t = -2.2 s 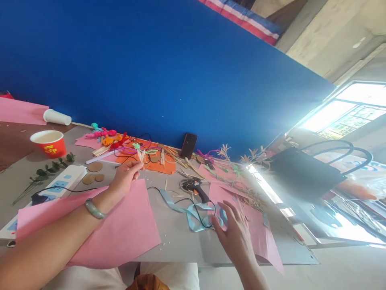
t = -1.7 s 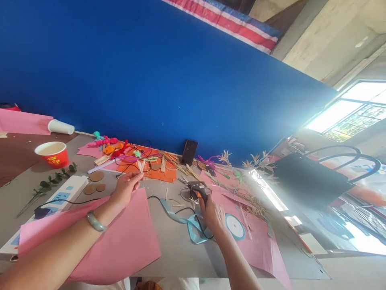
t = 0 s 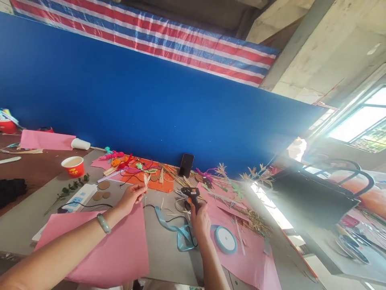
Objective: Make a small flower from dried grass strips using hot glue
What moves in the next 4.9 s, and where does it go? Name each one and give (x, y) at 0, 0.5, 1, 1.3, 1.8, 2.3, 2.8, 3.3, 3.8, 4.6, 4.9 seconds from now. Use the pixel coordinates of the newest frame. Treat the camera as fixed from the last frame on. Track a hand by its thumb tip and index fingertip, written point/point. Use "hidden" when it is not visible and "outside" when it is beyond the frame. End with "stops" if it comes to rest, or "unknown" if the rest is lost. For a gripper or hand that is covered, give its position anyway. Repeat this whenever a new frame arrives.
dried grass flower on a thin stem: (147, 180) (136, 179) (136, 178) (136, 178) (136, 177) (137, 179) (140, 181) (139, 182) (140, 183) (142, 184) (143, 187)
black hot glue gun: (192, 196) (194, 200) (193, 201) (192, 199) (184, 193) stops
small dried grass petal: hidden hidden hidden hidden hidden hidden hidden (168, 209) (164, 200) (151, 196) (149, 193)
left hand: (147, 187)/(145, 190) (137, 185)/(137, 188) (136, 185)/(136, 188) (136, 184)/(135, 188) (136, 184)/(135, 189) (137, 185)/(136, 188) (138, 188)/(138, 192) (139, 188)/(138, 193) (139, 189)/(138, 193) (141, 191)/(140, 195) (141, 193)/(140, 197)
right hand: (194, 204)/(197, 205) (201, 211)/(200, 204) (203, 215)/(200, 203) (204, 211)/(198, 200) (176, 220)/(171, 211) (173, 207)/(172, 204) (175, 207)/(173, 209) (176, 212)/(173, 214) (170, 199)/(169, 200) (152, 196)/(155, 199) (149, 192)/(152, 195)

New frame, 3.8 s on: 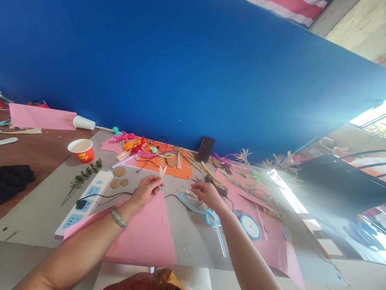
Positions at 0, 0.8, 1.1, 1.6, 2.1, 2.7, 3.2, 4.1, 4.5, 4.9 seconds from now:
dried grass flower on a thin stem: (162, 173) (167, 175) (169, 179) (170, 181) stops
small dried grass petal: (188, 190) (180, 191) (176, 186) (174, 186) (175, 184) stops
left hand: (163, 180)/(161, 184) (167, 184)/(165, 187) (168, 187)/(166, 190) (169, 188)/(167, 193) (170, 189)/(167, 194) (169, 188)/(167, 191) (170, 189)/(168, 193) stops
right hand: (194, 190)/(192, 190) (182, 191)/(184, 194) (177, 186)/(179, 188) (172, 188)/(174, 190) (172, 187)/(174, 191) stops

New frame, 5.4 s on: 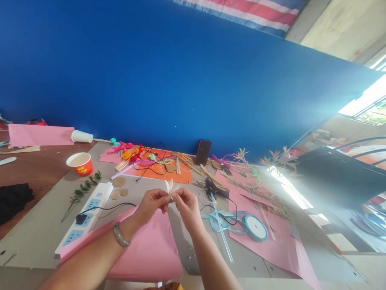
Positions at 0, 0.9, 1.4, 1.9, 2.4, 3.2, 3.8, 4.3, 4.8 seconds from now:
black hot glue gun: (215, 189) (212, 189) (222, 184) (195, 208) (191, 206) stops
right hand: (173, 192)/(173, 198) (224, 197)/(216, 188) (219, 193)/(218, 194) (192, 217)/(195, 232) (189, 213)/(196, 227) (187, 212)/(196, 228) (188, 212)/(196, 230) stops

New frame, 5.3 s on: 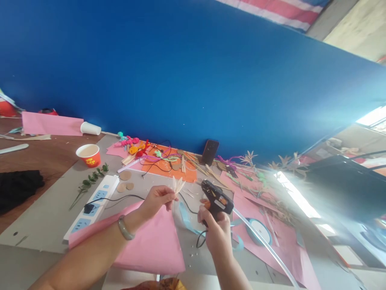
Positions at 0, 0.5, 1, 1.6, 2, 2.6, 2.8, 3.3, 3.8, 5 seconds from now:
dried grass flower on a thin stem: (177, 187) (177, 187) (176, 186) (176, 185) (175, 185) (175, 185) (175, 185) (170, 180) stops
black hot glue gun: (217, 199) (203, 191) (202, 189) (201, 191) (199, 192) (199, 193) (199, 193) (202, 191) (193, 193) (200, 191)
left hand: (177, 195)/(174, 198) (177, 195)/(175, 199) (177, 194)/(175, 198) (176, 195)/(174, 199) (175, 194)/(174, 199) (176, 193)/(174, 198) (175, 193)/(174, 198) (172, 190)/(170, 192) stops
right hand: (201, 204)/(202, 206) (187, 196)/(189, 193) (186, 194)/(185, 193) (185, 198)/(185, 197) (184, 199)/(183, 196) (183, 200)/(184, 197) (183, 199)/(184, 196) (183, 197)/(187, 193) (174, 202)/(181, 196) (184, 199)/(188, 195)

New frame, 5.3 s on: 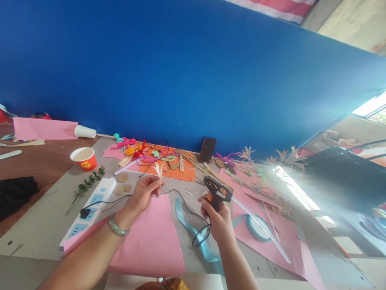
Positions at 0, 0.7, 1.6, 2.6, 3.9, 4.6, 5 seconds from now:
dried grass flower on a thin stem: (159, 171) (161, 173) (179, 210) (173, 228) (175, 222) (169, 187) (169, 187)
small dried grass petal: (189, 193) (189, 193) (189, 193) hidden hidden (180, 194) (179, 197)
left hand: (161, 181)/(160, 182) (163, 181)/(162, 184) (173, 220)/(172, 221) (164, 235)/(165, 232) (166, 232)/(165, 230) (168, 198)/(166, 202) (168, 198)/(169, 200)
right hand: (202, 198)/(203, 200) (212, 199)/(215, 206) (218, 206)/(225, 209) (176, 178)/(175, 180) (191, 194)/(189, 197) (183, 199)/(184, 197) (178, 202)/(182, 204)

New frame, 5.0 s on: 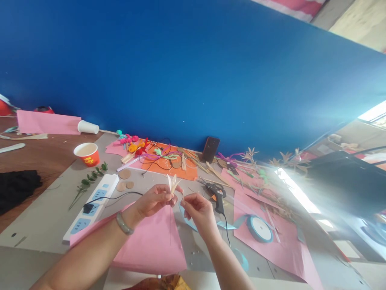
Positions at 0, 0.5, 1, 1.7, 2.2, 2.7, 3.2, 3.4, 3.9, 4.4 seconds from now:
dried grass flower on a thin stem: (173, 185) (173, 185) (174, 190) (178, 195) (181, 194) (181, 191) (182, 193) stops
small dried grass petal: (183, 196) (183, 200) (179, 203) (183, 197) (184, 197) (186, 196) stops
left hand: (171, 197)/(173, 198) (171, 198)/(170, 200) (173, 202)/(171, 204) (177, 205)/(175, 206) (178, 204)/(176, 204) stops
right hand: (181, 201)/(185, 203) (181, 203)/(184, 200) (182, 201)/(182, 204) (183, 199)/(185, 207) (183, 199)/(187, 205) (189, 196)/(191, 202) (183, 198)/(186, 206) stops

